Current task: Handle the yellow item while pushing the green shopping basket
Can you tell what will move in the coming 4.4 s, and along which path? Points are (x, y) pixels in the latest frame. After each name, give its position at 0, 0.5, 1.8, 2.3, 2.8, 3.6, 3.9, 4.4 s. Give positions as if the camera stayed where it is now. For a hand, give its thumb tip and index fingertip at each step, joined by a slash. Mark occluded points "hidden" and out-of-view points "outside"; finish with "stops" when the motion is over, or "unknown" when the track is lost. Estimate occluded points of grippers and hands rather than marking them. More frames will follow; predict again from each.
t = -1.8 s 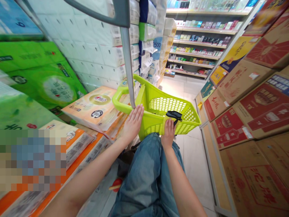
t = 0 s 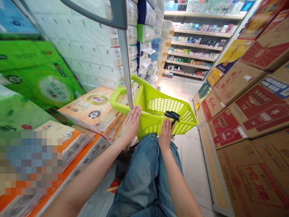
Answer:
yellow cleaning pad with black trim: (168, 121) (147, 115) (170, 122) (150, 115) (169, 122) (171, 121) (163, 119) (163, 118)
right hand: (164, 133)/(165, 120) (143, 128)/(142, 114) (165, 135)/(166, 120) (146, 128)/(143, 114) (164, 135)/(167, 120) (168, 135)/(166, 120) (157, 131)/(160, 114) (161, 133)/(158, 117)

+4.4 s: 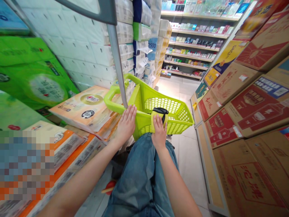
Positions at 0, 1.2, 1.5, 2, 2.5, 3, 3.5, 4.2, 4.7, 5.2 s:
yellow cleaning pad with black trim: (159, 118) (147, 115) (150, 116) (155, 117) (162, 119) (143, 113) (163, 119) (148, 115) (157, 117) (156, 117)
right hand: (157, 133)/(154, 117) (144, 127)/(141, 110) (150, 128)/(145, 112) (150, 128)/(150, 112) (159, 132)/(157, 115) (141, 127)/(138, 110) (159, 132)/(158, 117) (147, 130)/(143, 114) (150, 130)/(152, 113) (155, 132)/(151, 115)

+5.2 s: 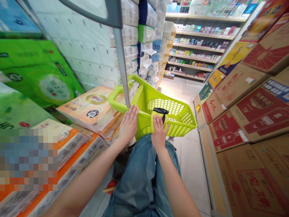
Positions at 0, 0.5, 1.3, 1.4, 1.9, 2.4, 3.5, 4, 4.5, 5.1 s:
yellow cleaning pad with black trim: (159, 118) (159, 119) (167, 121) (157, 118) (164, 120) (146, 114) (151, 116) (162, 119) (162, 119) (147, 115)
right hand: (157, 133)/(154, 116) (154, 133)/(154, 115) (160, 135)/(162, 118) (152, 132)/(151, 114) (162, 135)/(159, 118) (143, 128)/(140, 111) (150, 131)/(145, 114) (156, 132)/(157, 115) (160, 134)/(157, 117) (143, 128)/(140, 112)

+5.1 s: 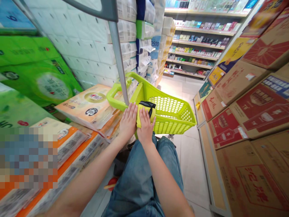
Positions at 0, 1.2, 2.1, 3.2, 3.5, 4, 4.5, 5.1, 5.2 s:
yellow cleaning pad with black trim: (146, 113) (168, 119) (192, 126) (189, 132) (191, 132) (195, 133) (181, 129) (186, 130) (181, 128)
left hand: (135, 118)/(138, 106) (135, 121)/(138, 105) (165, 133)/(174, 120) (164, 135)/(172, 124) (164, 135)/(172, 123) (165, 134)/(173, 123) stops
right hand: (142, 126)/(139, 110) (167, 133)/(163, 117) (191, 135)/(187, 124) (185, 146)/(184, 130) (185, 144)/(186, 128) (191, 147)/(191, 131) (176, 142)/(173, 125) (179, 141)/(180, 125) (175, 140)/(174, 124)

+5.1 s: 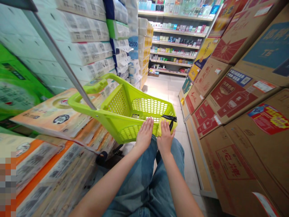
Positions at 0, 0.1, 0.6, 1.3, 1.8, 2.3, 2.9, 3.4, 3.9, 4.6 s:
yellow cleaning pad with black trim: (167, 125) (162, 123) (175, 126) (175, 125) (164, 124) (162, 124) (176, 125) (168, 124) (163, 123) (172, 125)
left hand: (149, 132)/(154, 119) (150, 131)/(154, 119) (149, 133)/(153, 119) (153, 134)/(154, 119) (154, 135)/(153, 120) (153, 134)/(154, 119) (155, 135)/(153, 119) (153, 134)/(154, 119) (152, 133)/(153, 120) (154, 131)/(154, 119)
right hand: (161, 136)/(161, 121) (158, 136)/(155, 120) (172, 138)/(171, 123) (173, 139)/(170, 123) (163, 138)/(159, 123) (158, 136)/(157, 120) (174, 137)/(174, 123) (166, 138)/(162, 123) (159, 135)/(157, 120) (166, 136)/(166, 121)

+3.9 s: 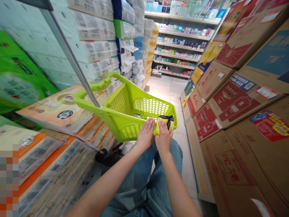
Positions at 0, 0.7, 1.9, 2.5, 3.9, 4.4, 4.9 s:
yellow cleaning pad with black trim: (165, 124) (173, 126) (173, 126) (163, 124) (162, 124) (179, 127) (164, 124)
right hand: (160, 135)/(158, 120) (167, 137)/(167, 122) (172, 139)/(168, 123) (159, 137)/(155, 122) (157, 135)/(155, 120) (175, 138)/(176, 124) (162, 137)/(158, 122)

